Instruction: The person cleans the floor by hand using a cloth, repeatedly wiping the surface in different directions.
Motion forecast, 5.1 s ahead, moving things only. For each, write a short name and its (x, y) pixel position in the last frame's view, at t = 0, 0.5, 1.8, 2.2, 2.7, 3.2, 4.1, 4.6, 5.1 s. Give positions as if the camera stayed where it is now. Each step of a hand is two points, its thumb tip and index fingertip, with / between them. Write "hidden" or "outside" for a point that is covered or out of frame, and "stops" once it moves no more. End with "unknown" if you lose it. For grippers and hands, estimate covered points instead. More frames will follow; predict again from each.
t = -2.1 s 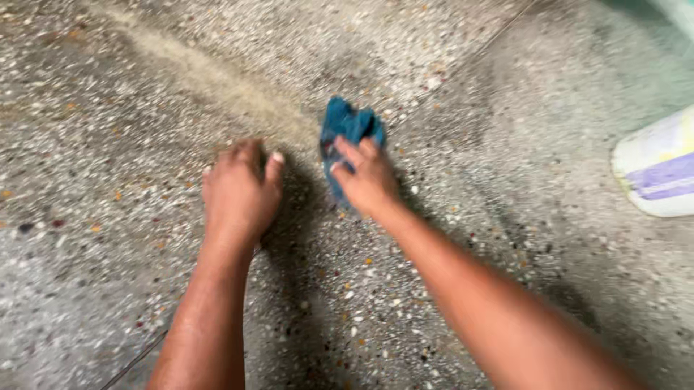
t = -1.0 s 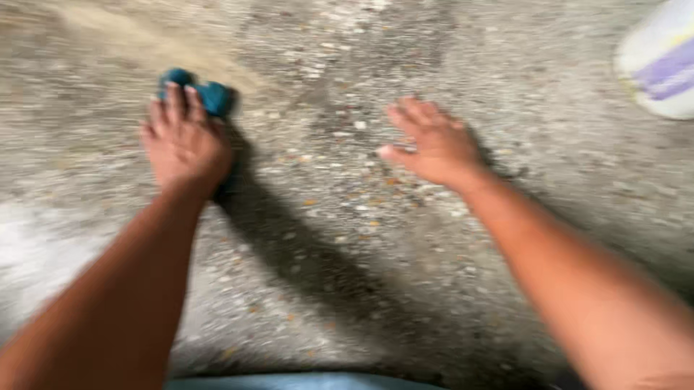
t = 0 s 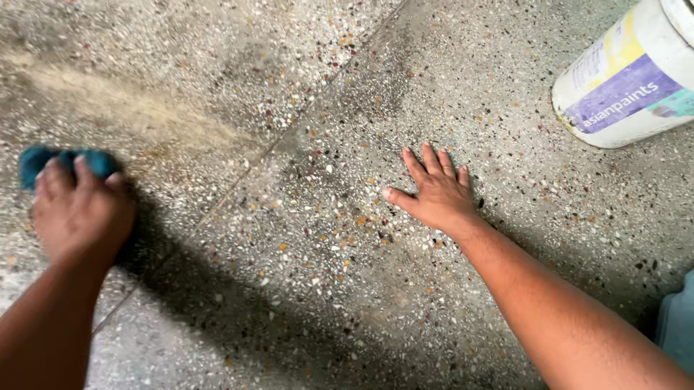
teal cleaning cloth: (72, 184) (364, 238) (352, 214) (185, 119) (183, 244) (241, 150) (227, 152) (220, 170) (258, 156)
left hand: (135, 178)/(104, 154) (379, 257)/(378, 216) (389, 225)/(376, 190) (221, 112)/(197, 85) (246, 244)/(214, 208) (274, 150)/(257, 127) (256, 163)/(237, 135) (255, 175)/(244, 149) (285, 158)/(270, 129)
right hand: (386, 195)/(408, 148) (401, 183)/(410, 155) (400, 189)/(408, 156) (395, 193)/(405, 158) (401, 188)/(411, 153) (396, 192)/(403, 158) (403, 182)/(412, 156) stops

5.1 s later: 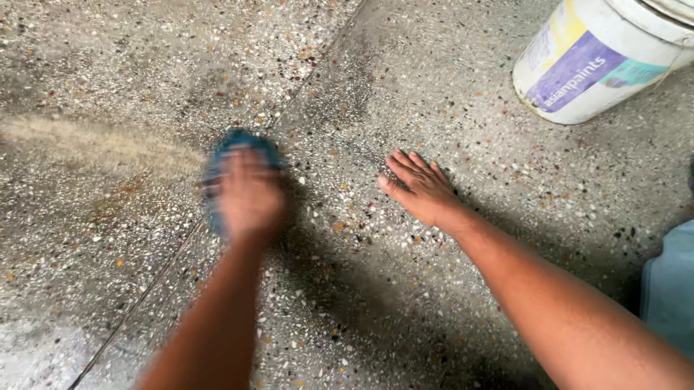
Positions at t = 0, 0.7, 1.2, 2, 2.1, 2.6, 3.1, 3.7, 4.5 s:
teal cleaning cloth: (241, 177) (159, 182) (148, 176) (124, 119) (159, 134) (70, 113) (144, 180) (35, 97) (77, 79)
left hand: (266, 175)/(249, 149) (185, 188)/(179, 159) (170, 187)/(179, 162) (162, 130)/(153, 105) (194, 147)/(190, 122) (111, 108)/(95, 89) (185, 189)/(181, 162) (80, 92)/(62, 70) (119, 73)/(103, 55)
right hand: (384, 183)/(391, 157) (274, 205)/(277, 163) (264, 208)/(267, 160) (260, 213)/(260, 155) (261, 200)/(262, 153) (262, 162)/(269, 132) (269, 164)/(276, 131) (260, 161)/(268, 128) (260, 160)/(267, 126)

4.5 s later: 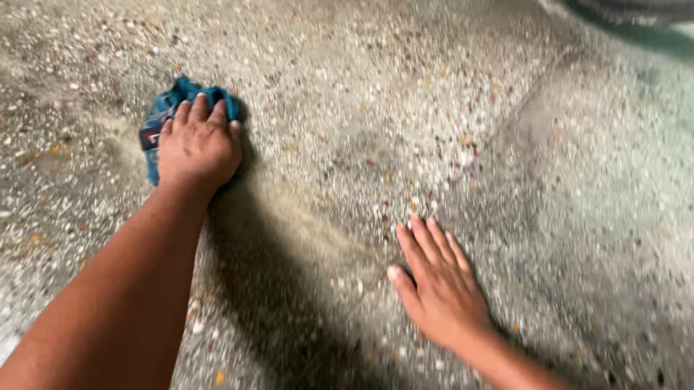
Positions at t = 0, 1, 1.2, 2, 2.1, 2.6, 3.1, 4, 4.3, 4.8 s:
teal cleaning cloth: (189, 127) (127, 118) (162, 144) (174, 145) (181, 151) (298, 246) (137, 121) (57, 272) (42, 379) outside
left hand: (238, 128)/(223, 102) (182, 115)/(162, 91) (222, 148)/(205, 122) (224, 142)/(205, 114) (231, 148)/(214, 117) (342, 262)/(339, 220) (187, 119)/(167, 96) (128, 246)/(91, 219) (130, 366)/(79, 319) outside
right hand: (393, 273)/(404, 226) (397, 271)/(410, 225) (396, 274)/(408, 230) (383, 270)/(394, 227) (382, 270)/(395, 226) (388, 278)/(402, 232) (380, 271)/(394, 225) (374, 276)/(387, 230) (371, 277)/(384, 228) outside/(256, 336)

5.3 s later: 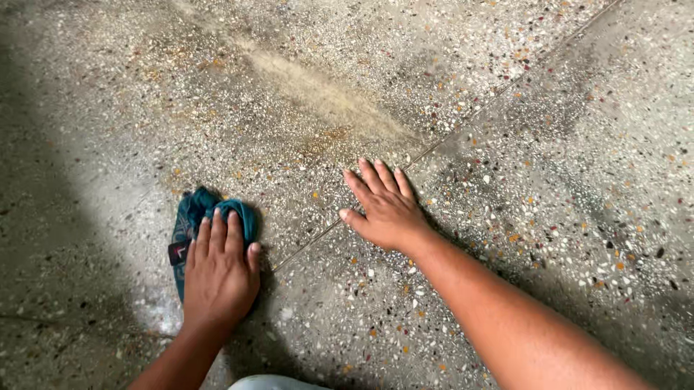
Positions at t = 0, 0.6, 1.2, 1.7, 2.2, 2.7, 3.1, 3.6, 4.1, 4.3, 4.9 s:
teal cleaning cloth: (210, 241) (194, 202) (245, 170) (287, 188) (278, 149) (277, 154) (274, 144) (352, 137) (257, 195) (350, 122) (304, 135)
left hand: (254, 242)/(228, 210) (248, 189)/(219, 164) (287, 157)/(262, 135) (327, 184)/(313, 156) (308, 138)/(292, 114) (228, 210)/(208, 188) (227, 206)/(211, 188) (215, 204)/(202, 190) (215, 200)/(208, 190) (218, 200)/(208, 188) (222, 197)/(205, 185)
right hand: (345, 212)/(349, 170) (343, 214)/(348, 171) (342, 213)/(347, 172) (343, 215)/(347, 173) (343, 214)/(348, 173) (327, 201)/(344, 155) (255, 193)/(267, 152) (345, 168)/(352, 138) (285, 211)/(277, 202) (339, 155)/(338, 134) (310, 171)/(308, 152)

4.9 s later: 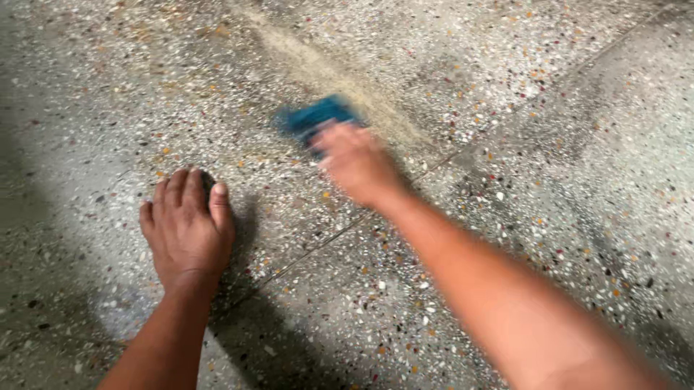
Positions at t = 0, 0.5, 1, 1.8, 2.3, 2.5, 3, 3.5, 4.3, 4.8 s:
teal cleaning cloth: (322, 126) (265, 221) (411, 129) (397, 100) (262, 203) (260, 148) (402, 144) (255, 144) (278, 211) (356, 137)
left hand: (219, 186)/(193, 168) (224, 188)/(197, 171) (224, 187)/(191, 170) (243, 186)/(189, 169) (248, 192)/(193, 171) (247, 191)/(193, 170) (244, 187)/(194, 168) stops
right hand: (321, 166)/(318, 144) (257, 264)/(254, 228) (385, 159)/(393, 137) (386, 134)/(392, 108) (264, 254)/(258, 222) (277, 180)/(267, 157) (383, 179)/(390, 151) (271, 181)/(263, 155) (286, 256)/(283, 219) (345, 173)/(351, 145)

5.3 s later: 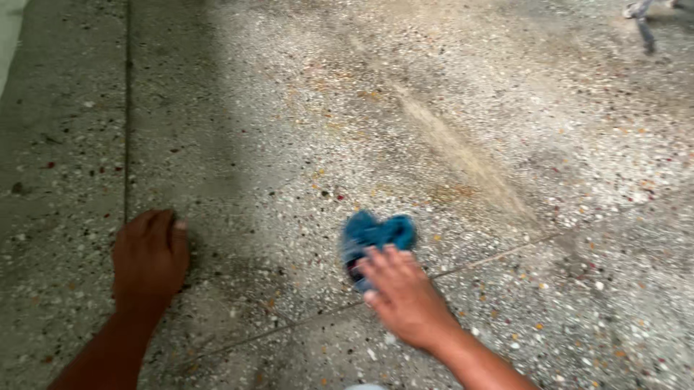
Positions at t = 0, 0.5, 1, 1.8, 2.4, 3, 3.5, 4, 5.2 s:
teal cleaning cloth: (375, 245) (280, 190) (320, 232) (399, 180) (215, 196) (385, 200) (248, 195) (439, 185) (543, 279)
left hand: (188, 223)/(176, 216) (182, 225)/(168, 214) (175, 227)/(156, 215) (184, 225)/(165, 215) (175, 221)/(156, 212) (182, 226)/(159, 213) (177, 225)/(157, 213) (182, 221)/(161, 209) (410, 246)/(399, 229)
right hand: (369, 295)/(366, 259) (285, 227)/(284, 202) (316, 277)/(314, 246) (383, 206)/(390, 184) (224, 230)/(222, 206) (369, 232)/(372, 210) (260, 228)/(257, 206) (421, 205)/(434, 187) (528, 318)/(526, 292)

